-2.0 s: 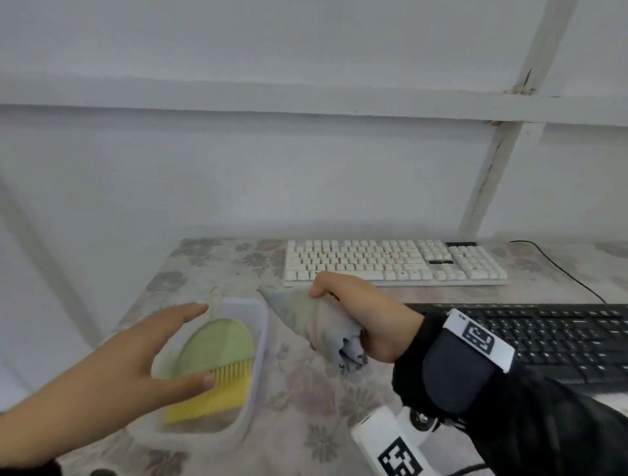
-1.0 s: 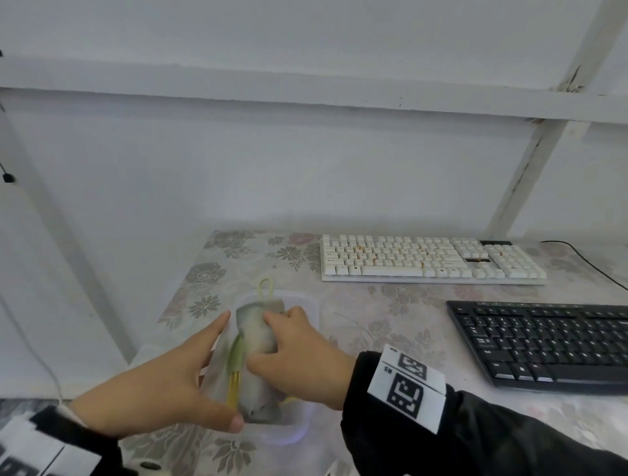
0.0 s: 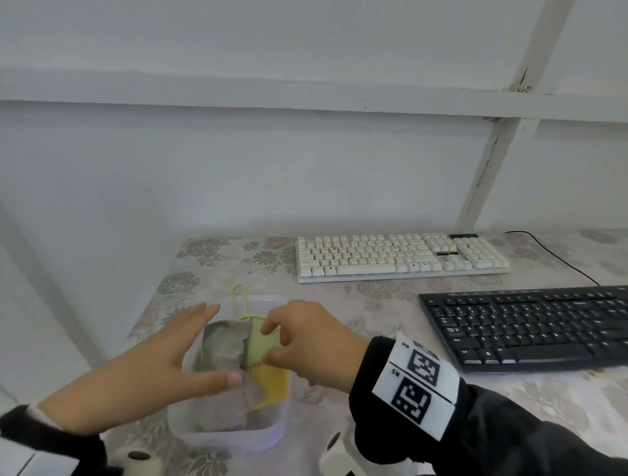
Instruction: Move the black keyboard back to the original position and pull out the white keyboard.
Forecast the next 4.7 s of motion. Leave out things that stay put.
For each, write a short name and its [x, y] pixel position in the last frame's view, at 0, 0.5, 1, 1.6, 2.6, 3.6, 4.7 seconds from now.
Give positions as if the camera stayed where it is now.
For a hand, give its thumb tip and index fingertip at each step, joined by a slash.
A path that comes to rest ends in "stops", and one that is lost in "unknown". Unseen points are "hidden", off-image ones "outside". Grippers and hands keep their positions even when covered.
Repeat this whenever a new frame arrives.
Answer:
black keyboard: [540, 327] [540, 327] [540, 327] [555, 329] outside [592, 261] [577, 254]
left hand: [237, 388]/[227, 291] [460, 325]/[403, 257] [521, 342]/[458, 283] [555, 386]/[471, 312] [608, 339]/[575, 290] [563, 283]/[509, 243] [534, 266]/[508, 244]
right hand: [263, 345]/[261, 323] [472, 308]/[466, 295] outside outside outside outside outside

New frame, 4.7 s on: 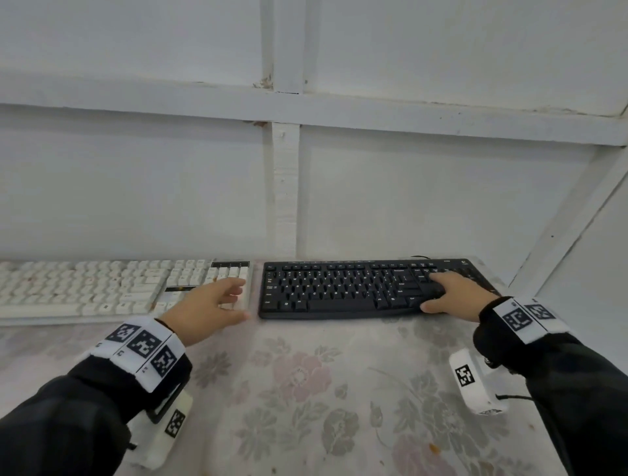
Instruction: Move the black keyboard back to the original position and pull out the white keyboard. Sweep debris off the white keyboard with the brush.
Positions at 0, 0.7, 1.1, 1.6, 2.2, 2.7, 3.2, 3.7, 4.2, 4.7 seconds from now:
black keyboard: [375, 288] [402, 279] stops
white keyboard: [108, 290] [108, 290] [128, 291] [132, 294] [106, 336] [102, 386] [130, 406] [129, 406] [188, 401] [188, 401]
left hand: [247, 313]/[242, 279] [10, 314]/[12, 284] outside outside outside outside outside outside outside outside
right hand: [419, 306]/[431, 277] [197, 308]/[238, 278] [209, 312]/[231, 291] [213, 314]/[229, 293] [195, 371]/[216, 333] [219, 443]/[215, 396] outside/[246, 434] [194, 446]/[225, 404] outside outside

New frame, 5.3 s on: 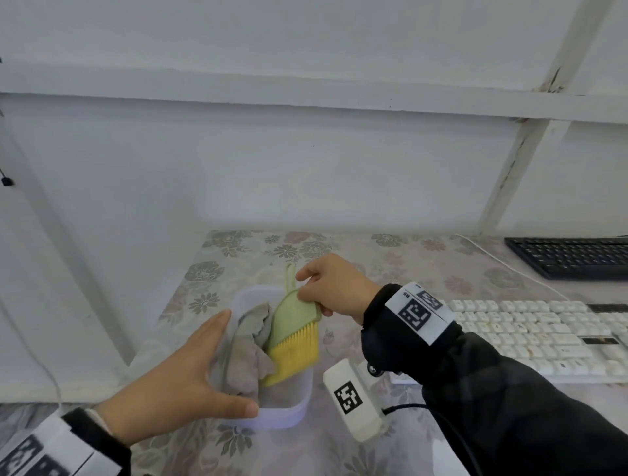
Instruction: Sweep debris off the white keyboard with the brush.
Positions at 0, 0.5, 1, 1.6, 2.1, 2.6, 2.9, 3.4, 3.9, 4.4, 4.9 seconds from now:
green brush with yellow bristles: [293, 329] [384, 280] [569, 304] outside outside outside outside outside outside outside outside
white keyboard: [530, 339] [530, 339] [530, 339] [486, 339] [488, 341] [481, 337] stops
left hand: [259, 409]/[231, 299] [286, 426]/[280, 290] [465, 359]/[387, 268] [478, 394]/[400, 309] [462, 388]/[388, 301] [437, 388]/[389, 297] [429, 384]/[409, 301] [433, 383]/[424, 299] [435, 386]/[420, 298] [430, 383]/[423, 304] [422, 385]/[422, 309]
right hand: [301, 291]/[298, 277] [416, 270]/[405, 260] [598, 299]/[608, 276] outside outside outside outside outside outside outside outside

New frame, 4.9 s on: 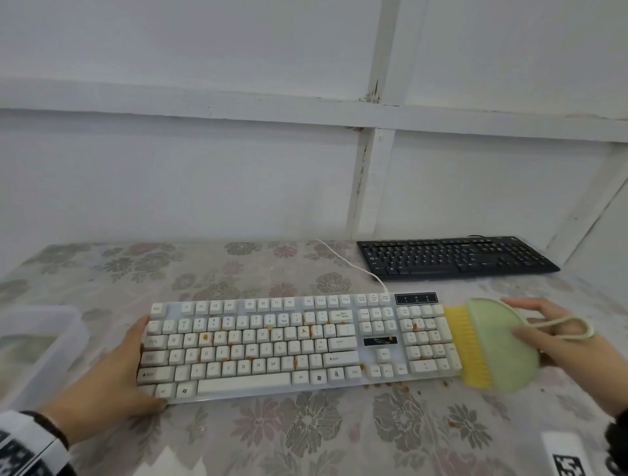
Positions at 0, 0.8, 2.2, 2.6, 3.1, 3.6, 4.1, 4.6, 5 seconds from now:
green brush with yellow bristles: [495, 344] [467, 293] [450, 306] [457, 295] [453, 293] [453, 296] [459, 340] [449, 339] [438, 340]
left hand: [171, 404]/[171, 323] [174, 402]/[171, 332] [171, 407]/[166, 330] [168, 407]/[161, 329] stops
right hand: [536, 336]/[501, 297] [485, 288]/[476, 260] [465, 295]/[454, 271] [475, 283]/[467, 257] [469, 284]/[462, 257] [469, 280]/[458, 255] [472, 308]/[457, 288] [460, 311]/[444, 291] [451, 324]/[436, 304]

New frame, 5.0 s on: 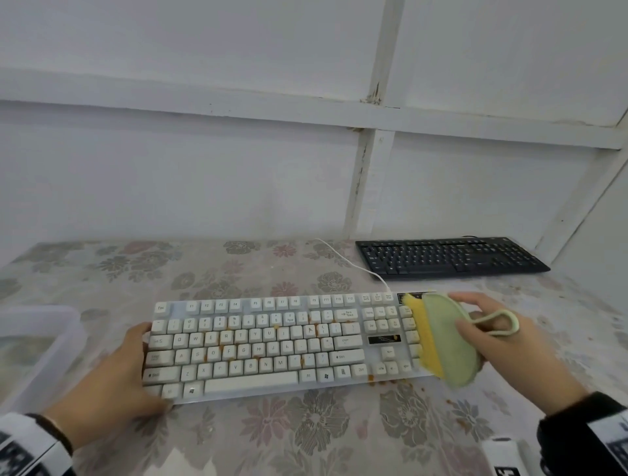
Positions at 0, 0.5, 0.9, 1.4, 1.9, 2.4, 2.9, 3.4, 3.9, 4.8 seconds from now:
green brush with yellow bristles: [444, 338] [432, 288] [437, 327] [437, 333] [434, 315] [425, 349] [421, 345] [420, 353] [400, 325] [402, 336]
right hand: [456, 322]/[442, 303] [447, 277]/[439, 252] [446, 303]/[429, 284] [444, 307]/[429, 291] [446, 296]/[435, 275] [434, 322]/[418, 308] [426, 320]/[412, 306] [428, 335]/[414, 322] [411, 310]/[397, 292] [410, 322]/[396, 304]

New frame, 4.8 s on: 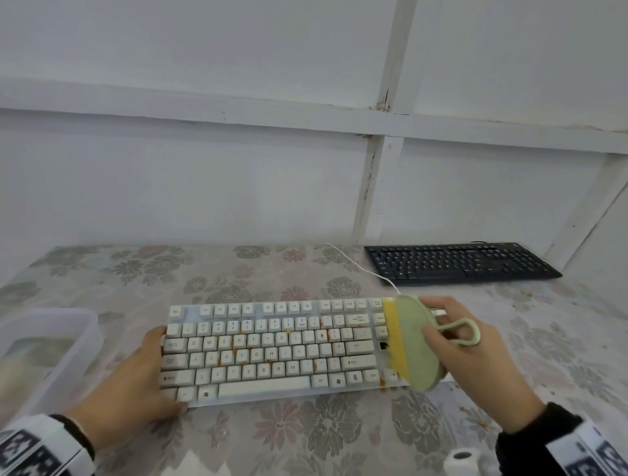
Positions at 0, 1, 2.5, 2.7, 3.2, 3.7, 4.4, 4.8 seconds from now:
green brush with yellow bristles: [415, 342] [399, 348] [387, 340] [398, 365] [390, 363] [380, 319] [371, 334] [385, 339]
right hand: [423, 328]/[409, 310] [405, 333]/[391, 314] [401, 322]/[387, 308] [409, 330]/[393, 318] [405, 340]/[388, 328] [397, 299]/[384, 279] [385, 313]/[373, 298] [401, 313]/[386, 295]

